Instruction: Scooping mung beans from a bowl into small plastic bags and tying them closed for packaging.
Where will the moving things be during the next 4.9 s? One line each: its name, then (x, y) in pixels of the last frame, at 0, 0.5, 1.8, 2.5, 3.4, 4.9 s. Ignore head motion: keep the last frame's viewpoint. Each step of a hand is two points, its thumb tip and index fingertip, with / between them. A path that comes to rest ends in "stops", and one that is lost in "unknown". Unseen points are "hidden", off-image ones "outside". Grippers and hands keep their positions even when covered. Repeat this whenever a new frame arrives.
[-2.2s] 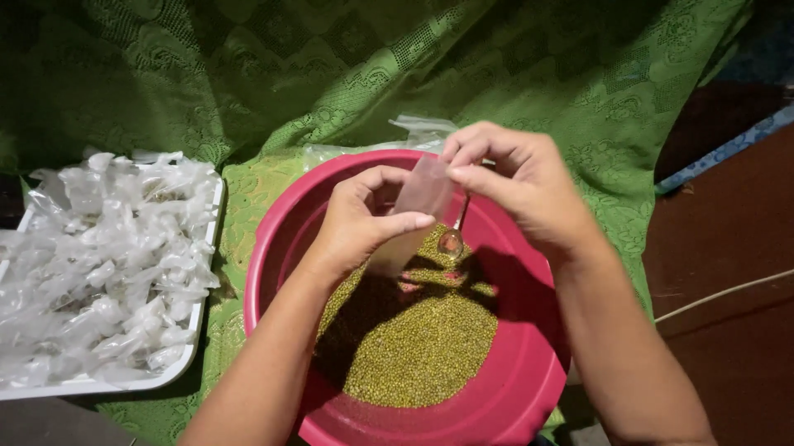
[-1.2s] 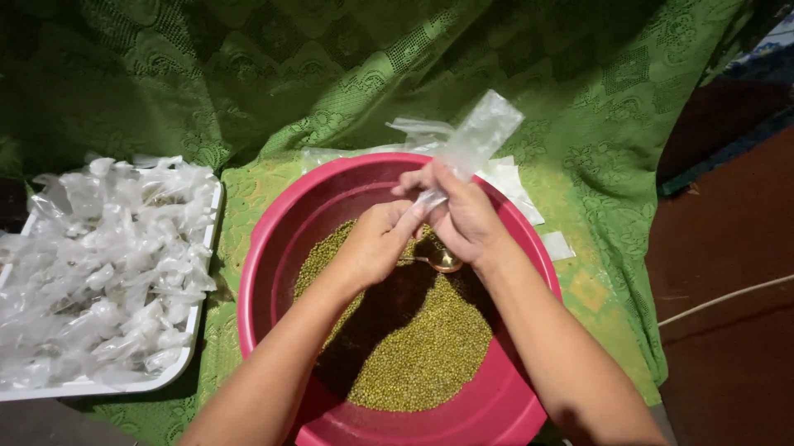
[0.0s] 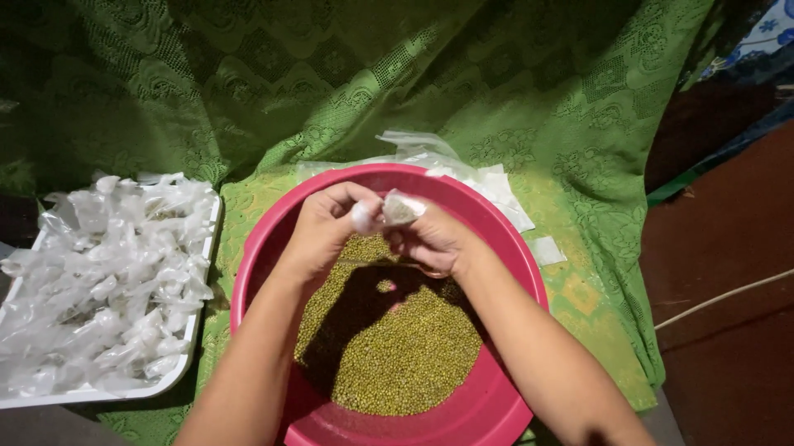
small clear plastic bag: (386, 213) (382, 237) (376, 209) (387, 201) hidden hidden
left hand: (378, 204)/(376, 202) (397, 237)/(393, 220) (381, 203)/(386, 202) (381, 220)/(374, 199) (279, 178)/(244, 142) (350, 169)/(339, 154)
right hand: (371, 212)/(374, 204) (393, 228)/(388, 223) (388, 208)/(383, 205) (403, 185)/(398, 182) (462, 156)/(459, 148) (390, 256)/(387, 247)

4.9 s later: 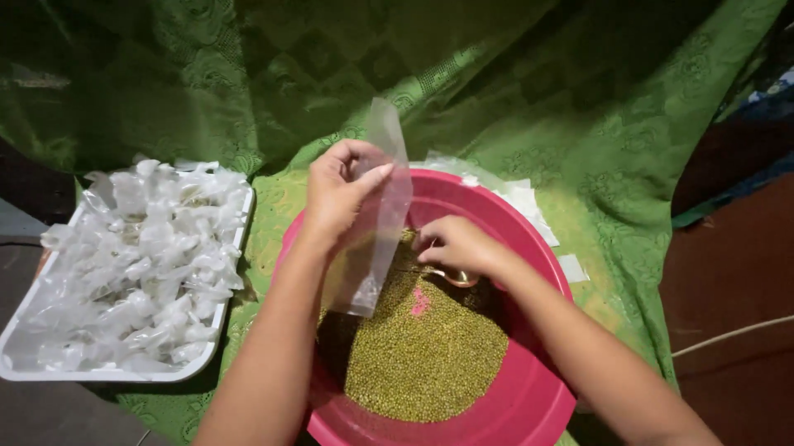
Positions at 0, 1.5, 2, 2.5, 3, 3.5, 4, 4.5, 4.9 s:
long gold spoon: (432, 270) (536, 129) (510, 108) (448, 247) (477, 221) (510, 117) (509, 99) (506, 78) (519, 83)
small clear plastic bag: (376, 213) (402, 221) (399, 219) (387, 218) (384, 220) (387, 224) (390, 224) (396, 223) (403, 226)
left hand: (392, 173)/(383, 157) (420, 221)/(430, 203) (420, 214)/(426, 187) (410, 198)/(411, 167) (406, 202)/(417, 172) (411, 194)/(421, 178) (406, 193)/(420, 174) (401, 185)/(408, 180) (410, 198)/(415, 193)
right hand: (418, 262)/(414, 252) (547, 103)/(543, 109) (507, 94)/(499, 101) (455, 224)/(451, 225) (501, 190)/(492, 194) (541, 91)/(542, 78) (544, 75)/(540, 60) (535, 39)/(540, 32) (546, 49)/(538, 55)

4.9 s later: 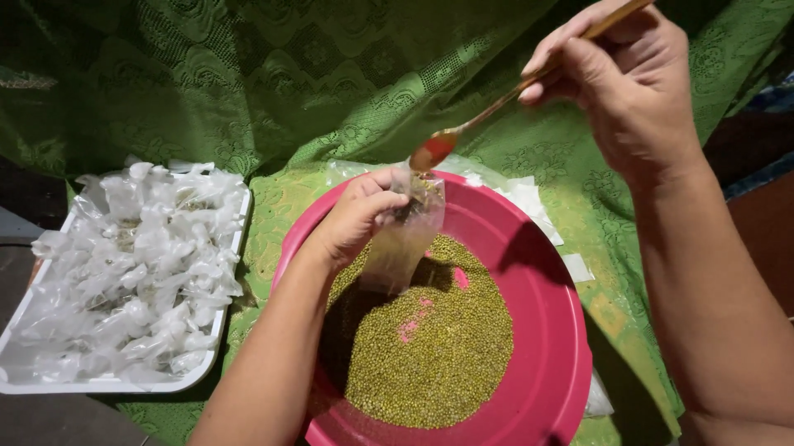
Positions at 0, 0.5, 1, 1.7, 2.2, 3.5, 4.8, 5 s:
long gold spoon: (527, 83) (469, 242) (483, 240) (515, 126) (473, 213) (483, 264) stops
small clear plastic bag: (404, 229) (394, 231) (392, 237) (393, 238) (382, 242) (447, 204) (471, 210) (477, 219)
left hand: (411, 201)/(417, 195) (405, 200)/(416, 181) (407, 207)/(428, 163) (407, 209)/(425, 172) (396, 194)/(407, 167) (430, 232)/(439, 193) (469, 236)/(461, 254) (467, 236)/(457, 260)
right hand: (557, 47)/(547, 52) (487, 200)/(487, 209) (512, 207)/(503, 210) (555, 85)/(554, 80) (493, 187)/(492, 176) (478, 176)/(482, 171) (482, 169)/(470, 195) (523, 159)/(508, 190)

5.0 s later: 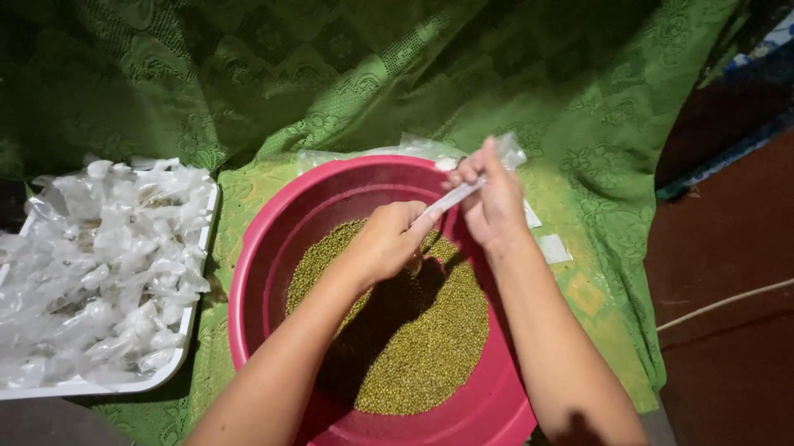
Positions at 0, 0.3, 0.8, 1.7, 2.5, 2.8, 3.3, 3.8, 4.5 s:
small clear plastic bag: (447, 201) (422, 192) (386, 209) (386, 172) (404, 215) (399, 216) (393, 204) hidden hidden
left hand: (435, 218)/(428, 243) (390, 204)/(382, 201) (402, 199)/(405, 192) (385, 180)/(384, 176) (402, 183)/(408, 189) (394, 175)/(405, 186) (394, 214)/(393, 200) (74, 271)/(62, 273) (111, 241)/(87, 214)
right hand: (492, 138)/(478, 170) (463, 156)/(470, 176) (398, 193)/(399, 192) (389, 205)/(395, 180) (405, 199)/(404, 192) (406, 199)/(400, 186) (419, 190)/(414, 187) (547, 149)/(544, 140) (522, 146)/(522, 145)

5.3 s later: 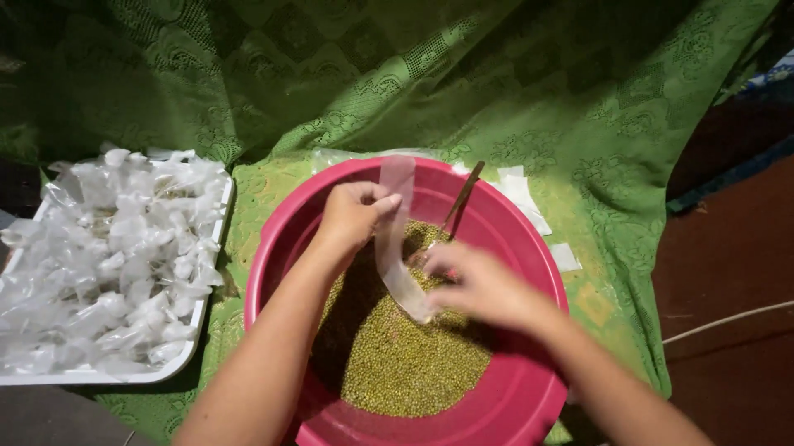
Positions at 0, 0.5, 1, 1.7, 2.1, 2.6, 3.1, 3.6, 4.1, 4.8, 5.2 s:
long gold spoon: (450, 216) (453, 221) (437, 252) (526, 120) (532, 121) (528, 125) (522, 130) (529, 125) (527, 112) (435, 281) (518, 162)
small clear plastic bag: (392, 242) (356, 251) (363, 248) (368, 265) (380, 263) (369, 250) (370, 253) (386, 249) (383, 257) (381, 247) (381, 248)
left hand: (402, 203)/(398, 200) (389, 214)/(384, 201) (397, 213)/(393, 204) (416, 227)/(417, 221) (420, 222)/(427, 223) (417, 203)/(422, 222) (414, 199)/(418, 221) (410, 185)/(434, 193) (408, 185)/(437, 193) (399, 169)/(420, 181) (402, 176)/(423, 184)
right hand: (425, 296)/(428, 283) (447, 213)/(442, 226) (432, 249)/(426, 265) (530, 99)/(512, 113) (533, 102)/(515, 115) (529, 108)/(510, 123) (514, 116)/(499, 133) (481, 130)/(461, 135) (507, 110)/(490, 122) (430, 273)/(427, 292) (524, 147)/(507, 164)

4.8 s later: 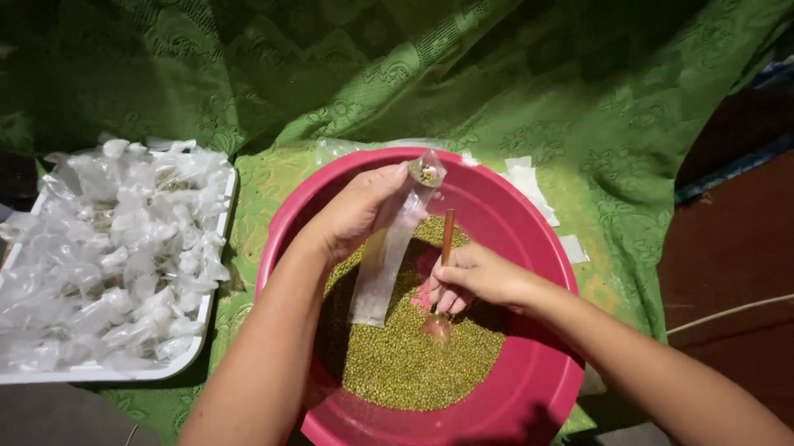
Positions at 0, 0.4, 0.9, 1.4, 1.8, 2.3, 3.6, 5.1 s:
long gold spoon: (443, 275) (533, 155) (568, 84) (431, 282) (530, 142) (559, 76) (454, 198) (454, 198)
small clear plastic bag: (390, 242) (390, 243) (391, 243) (387, 239) (386, 238) (383, 239) (421, 205) (401, 202)
left hand: (409, 162)/(430, 174) (412, 169)/(433, 177) (409, 168)/(437, 182) (403, 150)/(421, 159) (402, 159)/(420, 165) (400, 161)/(425, 172) (402, 152)/(443, 164) (400, 162)/(400, 159)
right hand: (438, 268)/(434, 286) (538, 139)/(520, 157) (527, 86)/(503, 111) (424, 278)/(417, 294) (540, 128)/(518, 143) (527, 82)/(506, 103) (442, 134)/(447, 130) (419, 233)/(421, 231)

